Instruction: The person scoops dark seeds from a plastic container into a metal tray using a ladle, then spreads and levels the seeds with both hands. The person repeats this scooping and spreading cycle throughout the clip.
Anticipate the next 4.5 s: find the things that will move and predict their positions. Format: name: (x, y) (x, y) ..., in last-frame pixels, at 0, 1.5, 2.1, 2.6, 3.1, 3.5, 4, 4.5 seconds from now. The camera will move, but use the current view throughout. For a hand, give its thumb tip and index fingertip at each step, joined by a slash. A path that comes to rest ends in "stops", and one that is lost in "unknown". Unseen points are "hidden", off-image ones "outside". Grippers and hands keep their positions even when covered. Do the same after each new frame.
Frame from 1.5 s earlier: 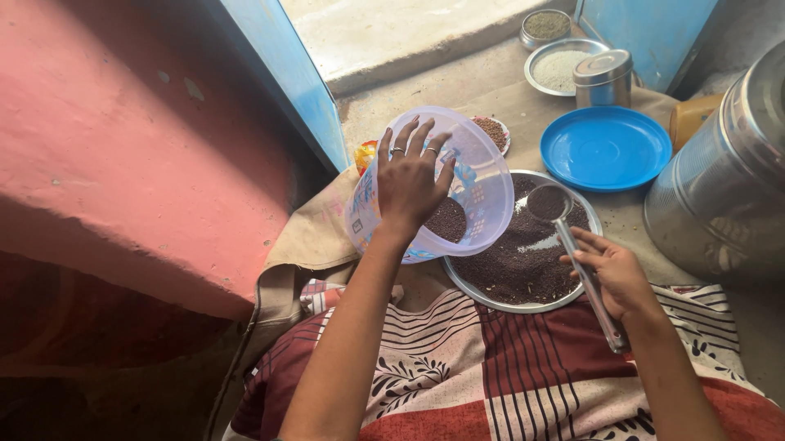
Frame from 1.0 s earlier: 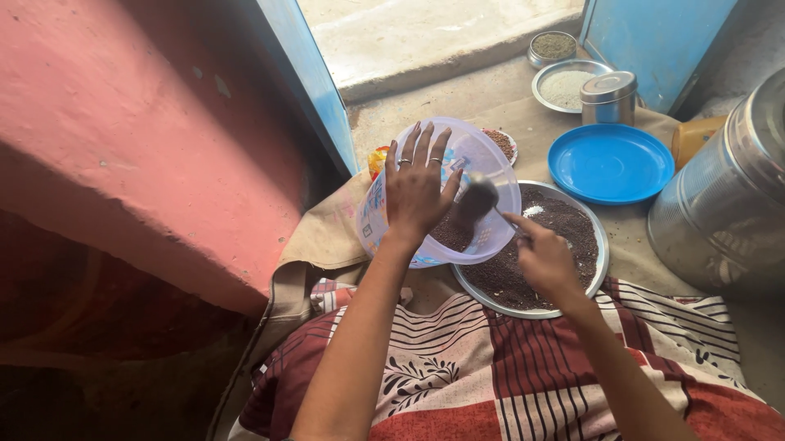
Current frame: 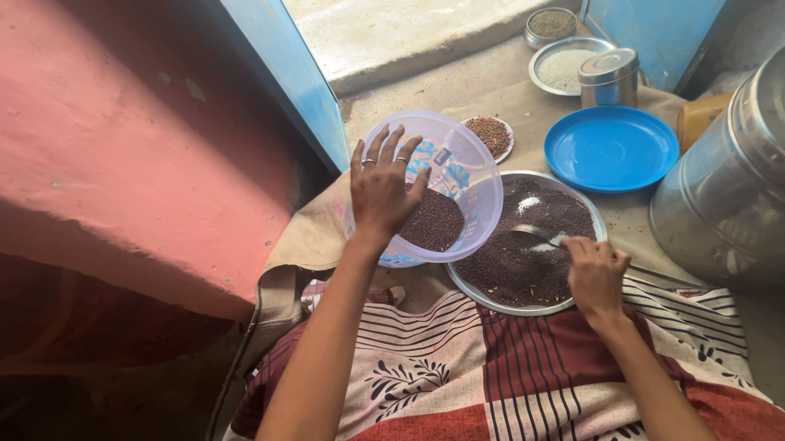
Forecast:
translucent purple plastic container: (426, 189) (430, 187) (422, 193) (378, 206) (377, 197) stops
steel ladle: (570, 249) (575, 282) (583, 221) (472, 199) (586, 216) (615, 215) (594, 229) (577, 195)
left hand: (427, 173)/(418, 140) (433, 167)/(427, 145) (430, 172)/(425, 152) (397, 177)/(385, 157) (522, 212)/(508, 176) (509, 219)/(482, 196) (521, 228)/(504, 204) (527, 204)/(506, 184)
right hand: (576, 255)/(563, 240) (561, 281)/(554, 268) (580, 216)/(569, 193) (485, 196)/(467, 184) (581, 214)/(576, 190) (617, 229)/(609, 216) (605, 251)/(586, 233) (581, 210)/(561, 198)

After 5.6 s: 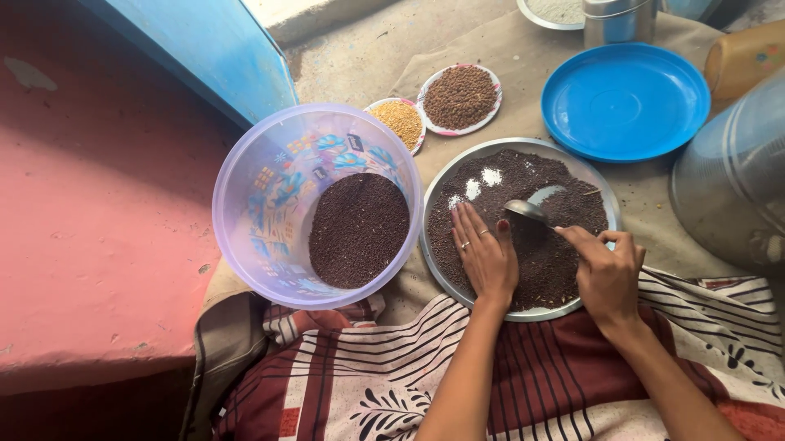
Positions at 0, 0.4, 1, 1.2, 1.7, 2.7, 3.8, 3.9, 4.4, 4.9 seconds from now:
steel ladle: (573, 240) (611, 237) (624, 235) (604, 220) (594, 214) (577, 185) stops
left hand: (505, 220)/(462, 203) (576, 259)/(486, 222) (551, 223)/(485, 186) (523, 231)/(476, 201) (473, 194)/(457, 174) (444, 212)/(442, 187) (479, 213)/(454, 194) (473, 209)/(454, 190) (436, 205)/(448, 185) (472, 219)/(459, 195)
right hand: (585, 245)/(562, 227) (617, 248)/(601, 223) (607, 236)/(596, 218) (584, 217)/(576, 201) (534, 157)/(531, 149) (455, 188)/(457, 175) (514, 289)/(492, 279) (516, 278)/(493, 268) (475, 290)/(465, 278) (507, 269)/(482, 255)

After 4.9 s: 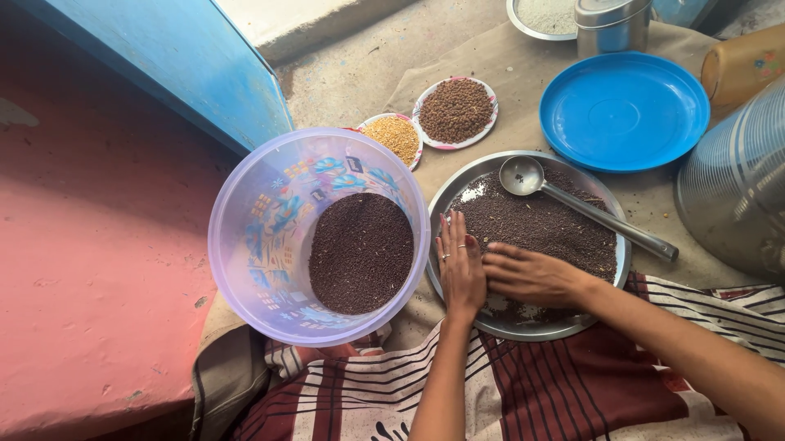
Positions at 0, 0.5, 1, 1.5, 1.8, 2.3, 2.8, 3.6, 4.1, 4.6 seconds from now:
translucent purple plastic container: (319, 236) (319, 236) (319, 236) (319, 236) (319, 236) (319, 236) (319, 236) (319, 236) (319, 236) (306, 255)
steel ladle: (581, 207) (581, 207) (581, 207) (581, 207) (581, 207) (581, 207) (583, 197) (615, 264) (590, 275) (595, 259)
left hand: (471, 240)/(455, 212) (487, 232)/(447, 213) (490, 230)/(463, 207) (490, 230)/(466, 207) (489, 232)/(469, 209) (502, 251)/(486, 219) (517, 250)/(469, 228) (532, 236)/(476, 215) (554, 234)/(501, 197) (441, 181)/(397, 161)
right hand: (508, 286)/(482, 274) (566, 243)/(599, 224) (538, 231)/(560, 208) (557, 234)/(593, 215) (533, 232)/(551, 204) (555, 251)/(550, 236) (564, 194)/(567, 180) (591, 255)/(589, 239) (563, 263)/(560, 246) (585, 246)/(579, 227)

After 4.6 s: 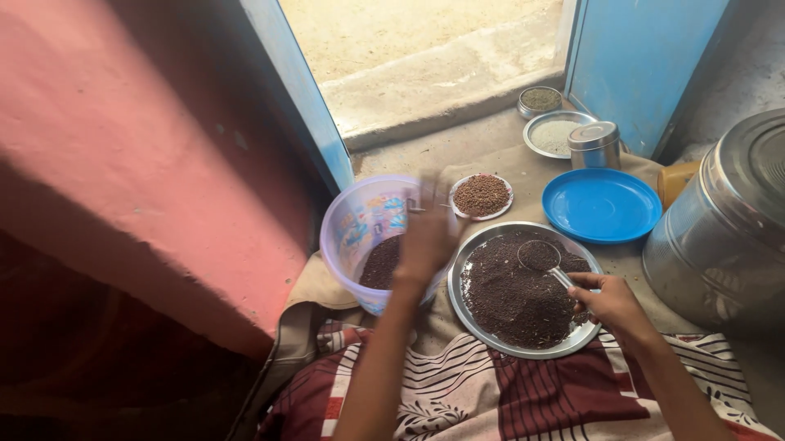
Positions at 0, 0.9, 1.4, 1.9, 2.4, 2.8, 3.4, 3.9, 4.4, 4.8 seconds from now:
translucent purple plastic container: (388, 244) (419, 243) (429, 242) (440, 238) (451, 232) (448, 230) (444, 234) stops
steel ladle: (573, 288) (545, 252) (516, 262) (591, 287) (575, 272) (570, 289) (582, 322) (558, 324) (557, 288) (522, 282)
left hand: (471, 218)/(443, 207) (435, 204)/(397, 175) (457, 216)/(433, 188) (466, 214)/(444, 194) (471, 216)/(447, 205) (475, 216)/(452, 208) (478, 216)/(456, 208) (479, 216)/(456, 209) (477, 211)/(461, 202) (472, 222)/(461, 207)
right hand: (570, 291)/(567, 280) (543, 253)/(537, 236) (513, 263)/(496, 248) (588, 289)/(585, 269) (575, 277)/(555, 260) (559, 291)/(538, 280) (575, 318)/(566, 303) (555, 321)/(547, 308) (552, 288)/(547, 261) (522, 290)/(503, 267)

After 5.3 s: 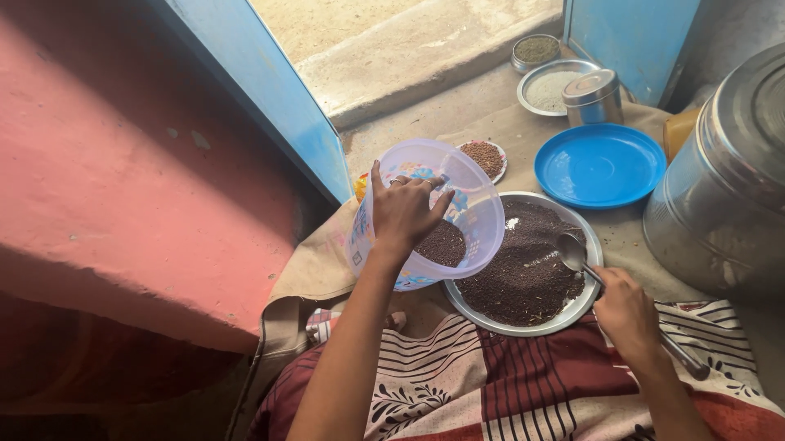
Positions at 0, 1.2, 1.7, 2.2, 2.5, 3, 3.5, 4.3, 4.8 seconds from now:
steel ladle: (616, 293) (565, 278) (512, 261) (595, 262) (568, 265) (538, 294) (548, 297) (507, 266) (555, 269)
left hand: (452, 193)/(443, 182) (446, 196)/(437, 187) (444, 193)/(438, 170) (433, 193)/(422, 185) (430, 192)/(420, 185) (445, 192)/(435, 185) (446, 196)/(435, 189) (452, 197)/(442, 192) (444, 196)/(435, 191)
right hand: (604, 285)/(594, 263) (562, 277)/(556, 253) (521, 274)/(501, 247) (598, 267)/(582, 241) (572, 274)/(552, 251) (542, 299)/(529, 276) (548, 291)/(538, 275) (517, 287)/(503, 251) (558, 281)/(550, 256)

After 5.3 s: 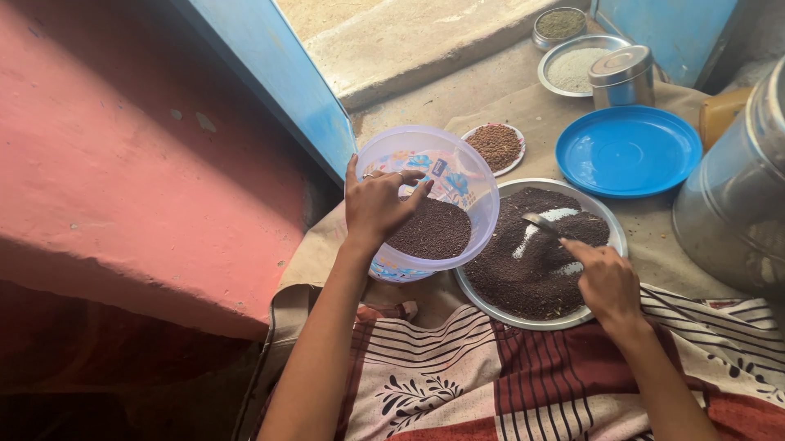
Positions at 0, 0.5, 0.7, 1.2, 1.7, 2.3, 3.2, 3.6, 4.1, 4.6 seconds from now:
translucent purple plastic container: (423, 202) (422, 205) (421, 205) (422, 209) (424, 209) (424, 206) (430, 209) (431, 207) (441, 201) (435, 203)
steel ladle: (581, 252) (563, 249) (567, 276) (618, 288) (568, 305) (586, 296) (539, 247) (637, 295) (654, 324) (576, 300)
left hand: (430, 185)/(422, 178) (432, 189)/(424, 183) (432, 189)/(424, 184) (435, 195)/(424, 192) (436, 193)/(427, 191) (442, 190)/(432, 188) (459, 191)/(452, 187) (447, 185)/(442, 184) (471, 171)/(463, 171) (452, 179)/(446, 178)
right hand: (593, 264)/(568, 241) (550, 245)/(527, 236) (559, 272)/(531, 260) (615, 291)/(592, 261) (572, 309)/(559, 286) (584, 291)/(571, 271) (538, 258)/(524, 231) (619, 284)/(612, 263) (617, 311)/(607, 298) (570, 299)/(563, 284)

